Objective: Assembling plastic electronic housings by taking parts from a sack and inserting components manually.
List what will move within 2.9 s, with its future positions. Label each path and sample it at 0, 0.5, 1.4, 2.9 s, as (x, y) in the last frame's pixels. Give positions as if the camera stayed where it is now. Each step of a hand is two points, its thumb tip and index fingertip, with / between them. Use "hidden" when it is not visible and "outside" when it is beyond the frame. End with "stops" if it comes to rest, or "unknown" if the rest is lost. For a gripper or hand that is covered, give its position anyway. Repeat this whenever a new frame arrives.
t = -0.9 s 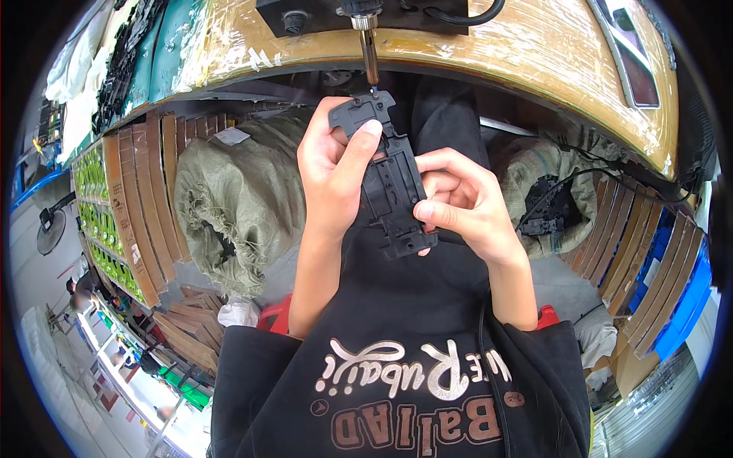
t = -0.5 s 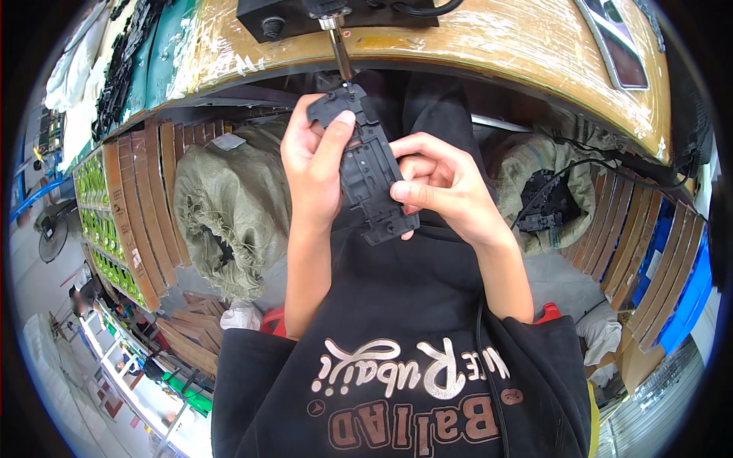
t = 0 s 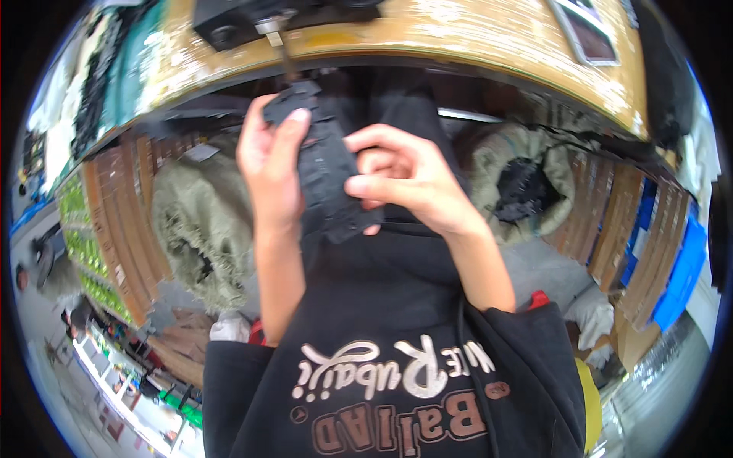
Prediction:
black plastic housing: (322, 164) (548, 190) hidden hidden
left hand: (299, 111)/(294, 97) (272, 181)/(274, 172) (196, 259)/(197, 257) (137, 307)/(140, 295)
right hand: (355, 190)/(343, 156) (544, 210)/(549, 199) (597, 179)/(593, 178) (659, 91)/(672, 81)

